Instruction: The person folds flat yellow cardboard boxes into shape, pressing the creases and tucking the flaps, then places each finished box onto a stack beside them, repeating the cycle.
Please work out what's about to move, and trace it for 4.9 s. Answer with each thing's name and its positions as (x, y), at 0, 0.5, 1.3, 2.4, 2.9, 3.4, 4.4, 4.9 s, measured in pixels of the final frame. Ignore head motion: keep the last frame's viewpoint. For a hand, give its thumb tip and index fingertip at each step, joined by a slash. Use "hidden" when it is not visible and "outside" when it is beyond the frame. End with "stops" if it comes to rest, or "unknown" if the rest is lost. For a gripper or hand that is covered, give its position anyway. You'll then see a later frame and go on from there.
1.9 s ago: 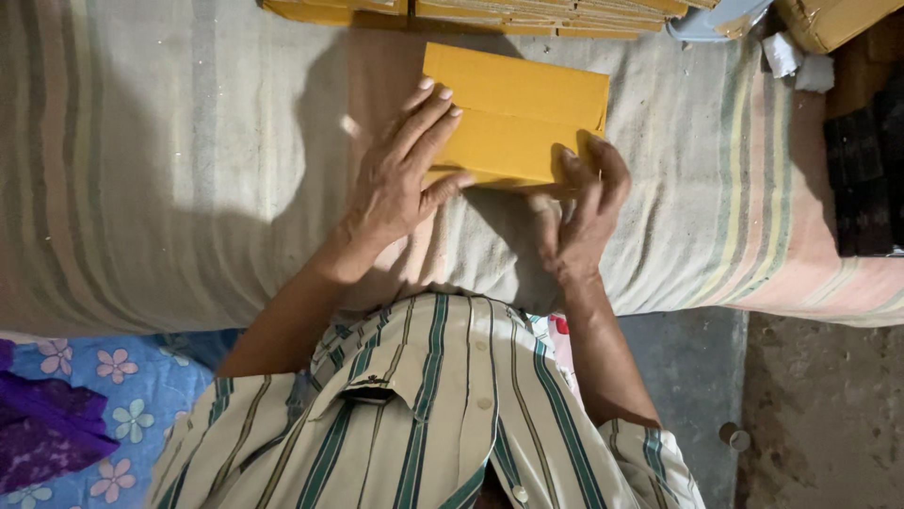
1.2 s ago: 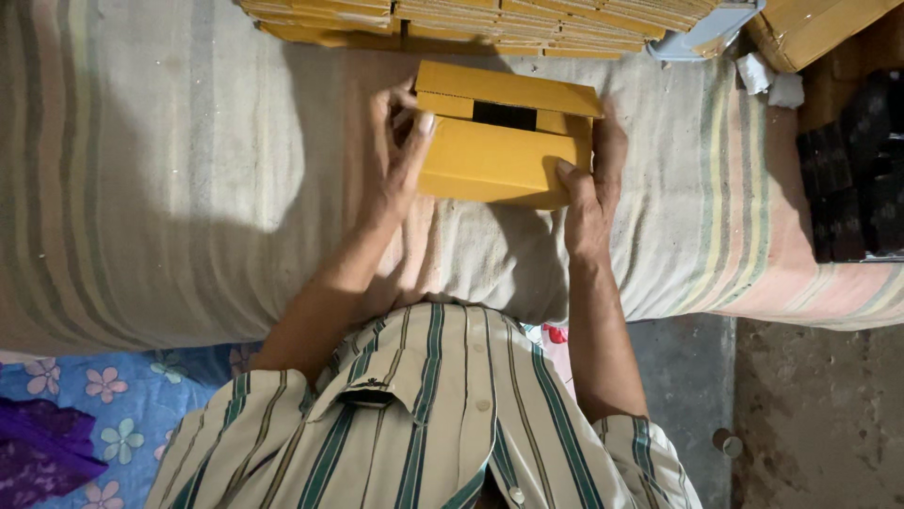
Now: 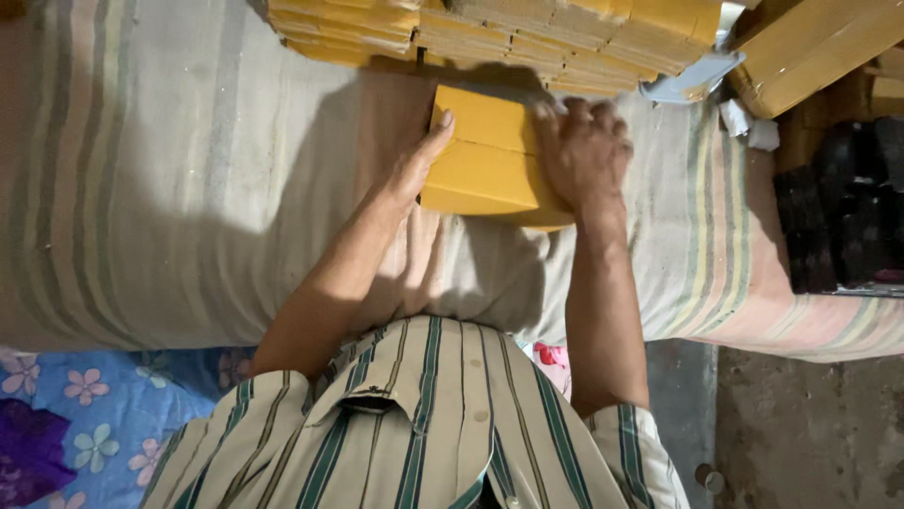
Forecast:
small yellow cardboard box: (508, 158) (501, 168) (494, 169) (484, 167) (494, 174) stops
left hand: (449, 116)/(450, 95) (442, 123)/(453, 113) (449, 130)/(451, 108) (439, 132)/(431, 105) (448, 135)/(451, 118) (450, 137)/(451, 110) (451, 237)/(457, 161) (452, 209)/(468, 168)
right hand: (545, 106)/(568, 98) (546, 124)/(569, 127) (545, 122)/(583, 115) (404, 96)/(398, 90) (480, 132)/(507, 138) (563, 187)/(565, 161) (534, 230)/(550, 185) (491, 224)/(528, 187)

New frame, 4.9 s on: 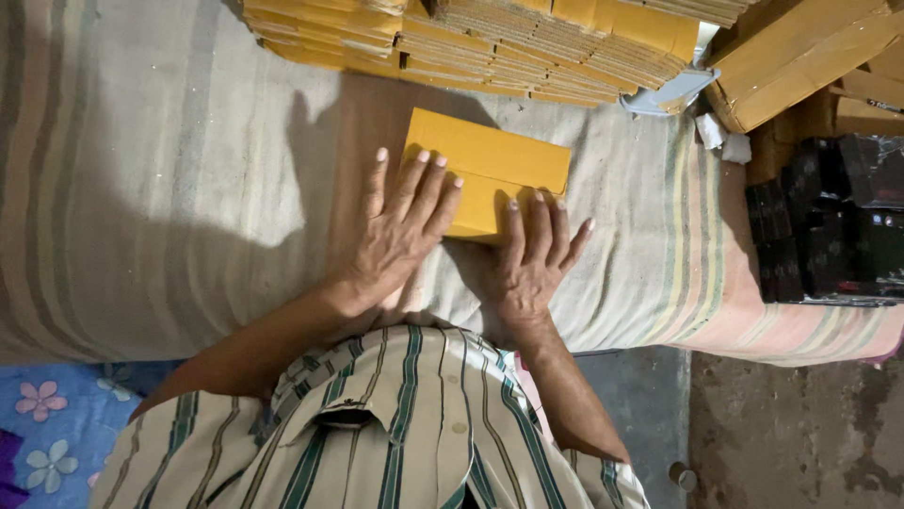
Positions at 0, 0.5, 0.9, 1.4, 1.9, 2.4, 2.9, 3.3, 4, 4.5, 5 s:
left hand: (436, 216)/(452, 177) (444, 216)/(458, 177) (472, 242)/(444, 167) (448, 150)/(420, 97) (430, 126)/(438, 114) (443, 134)/(435, 110) (435, 131)/(427, 110) (435, 145)/(424, 113) (436, 144)/(421, 104) (492, 143)/(478, 112) (551, 148)/(538, 134)
right hand: (475, 231)/(511, 196) (478, 234)/(507, 203) (516, 222)/(540, 203) (506, 177)/(529, 128) (475, 153)/(508, 115) (486, 143)/(512, 103) (443, 139)/(464, 117) (448, 130)/(470, 107) (513, 127)/(526, 130) (523, 172)/(561, 131) (544, 172)/(588, 136)

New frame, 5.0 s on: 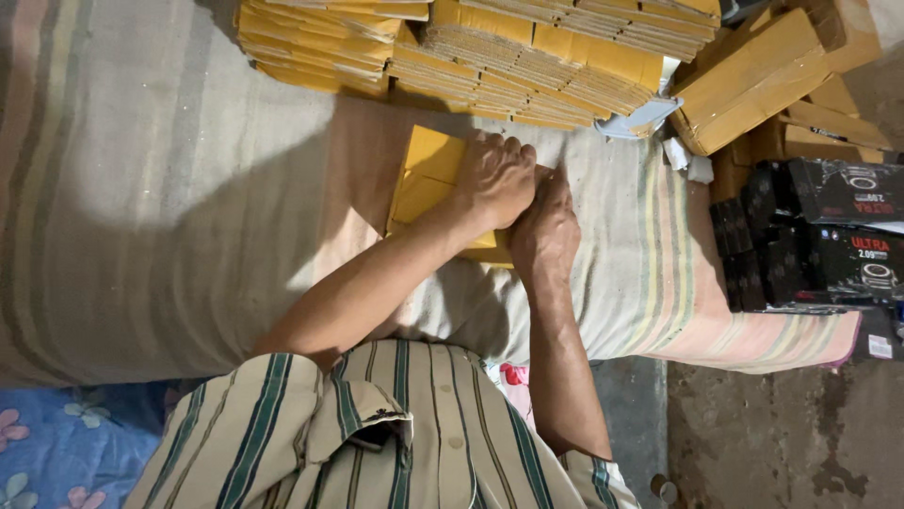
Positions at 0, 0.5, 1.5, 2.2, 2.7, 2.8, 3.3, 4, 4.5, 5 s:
left hand: (530, 170)/(518, 158) (451, 124)/(431, 151) (539, 176)/(485, 162) (561, 174)/(529, 159) (534, 185)/(488, 161) (509, 185)/(471, 155) (404, 151)/(416, 146) (422, 173)/(404, 127) (429, 172)/(416, 130) (423, 161)/(422, 119)
right hand: (524, 193)/(564, 160) (534, 197)/(555, 163) (536, 198)/(577, 154) (539, 197)/(590, 165) (534, 191)/(580, 157) (535, 194)/(575, 160) (532, 195)/(549, 162) (391, 138)/(385, 130) (495, 157)/(505, 163) (472, 249)/(555, 194)

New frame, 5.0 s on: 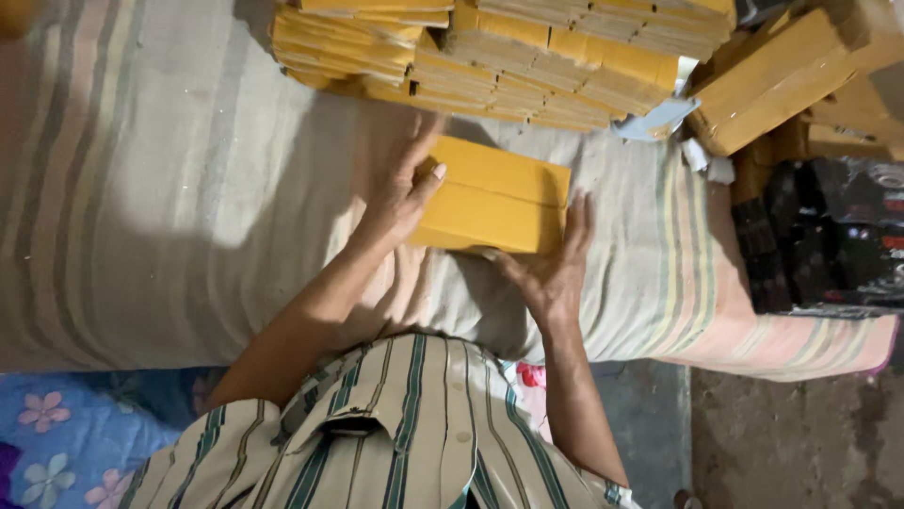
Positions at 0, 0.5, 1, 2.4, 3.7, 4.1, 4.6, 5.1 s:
small yellow cardboard box: (492, 195) (483, 201) (481, 200) (482, 202) (476, 203) stops
left hand: (443, 166)/(443, 125) (430, 266)/(452, 194) (452, 234)/(459, 197) (458, 221)/(427, 154) (493, 173)/(484, 134) (490, 160)/(468, 149) (447, 147)/(429, 137) (463, 144)/(452, 146)
right hand: (490, 250)/(572, 196) (447, 246)/(478, 205) (447, 249)/(469, 217) (512, 174)/(547, 136) (543, 178)/(557, 151) (541, 175)/(558, 150) (537, 182)/(552, 163) (512, 159)/(520, 161)

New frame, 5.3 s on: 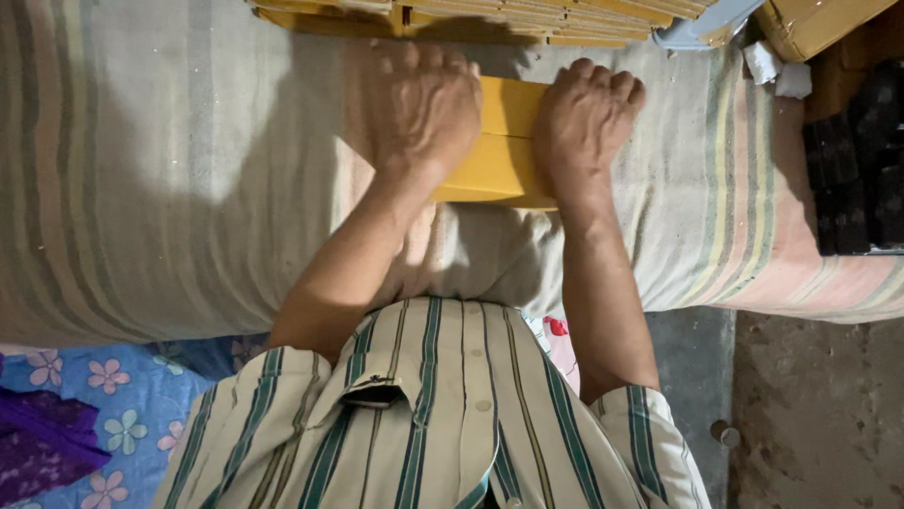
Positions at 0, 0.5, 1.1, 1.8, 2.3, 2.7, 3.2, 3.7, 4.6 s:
left hand: (473, 76)/(455, 74) (469, 80)/(462, 66) (489, 127)/(488, 74) (447, 213)/(453, 137) (440, 143)/(441, 103) (406, 94)/(420, 76) (474, 64)/(443, 72) (474, 57)/(456, 61) (481, 56)/(463, 45)
right hand: (560, 75)/(576, 75) (525, 72)/(534, 80) (503, 132)/(534, 69) (488, 202)/(539, 165) (567, 141)/(575, 86) (566, 136)/(571, 90) (557, 78)/(548, 79) (480, 67)/(493, 76) (542, 105)/(566, 62)

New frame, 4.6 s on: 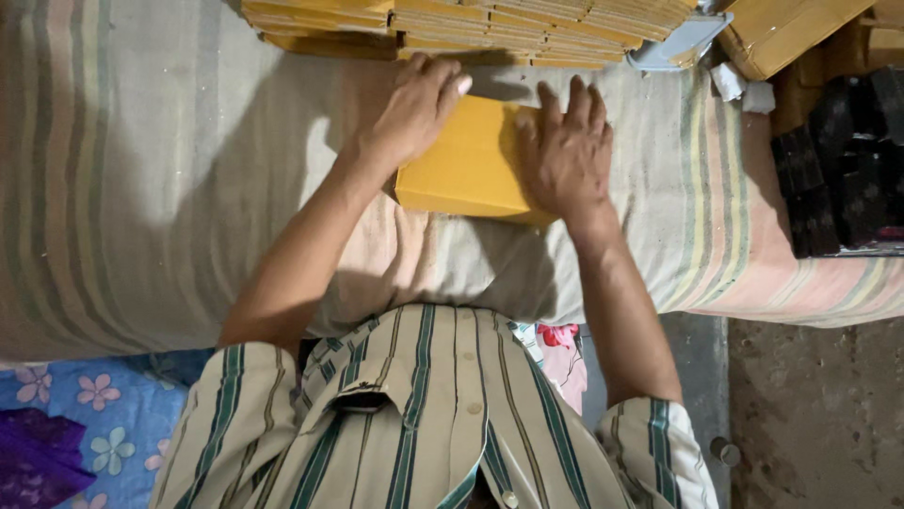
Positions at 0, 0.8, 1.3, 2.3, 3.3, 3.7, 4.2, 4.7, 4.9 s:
small yellow cardboard box: (484, 158) (483, 155) (481, 159) (483, 160) (489, 157) (508, 94) (485, 149) (482, 147) (484, 158)
left hand: (469, 82)/(452, 73) (498, 212)/(476, 126) (450, 198)/(459, 159) (433, 128)/(397, 82) (429, 120)/(435, 110) (456, 153)/(417, 57) (403, 231)/(389, 129) (409, 199)/(415, 140) (423, 214)/(424, 166)
right hand: (526, 125)/(548, 86) (472, 190)/(511, 121) (476, 200)/(476, 164) (537, 163)/(566, 116) (565, 149)/(549, 144) (545, 165)/(573, 112) (613, 225)/(577, 153) (573, 202)/(549, 153) (588, 172)/(555, 166)

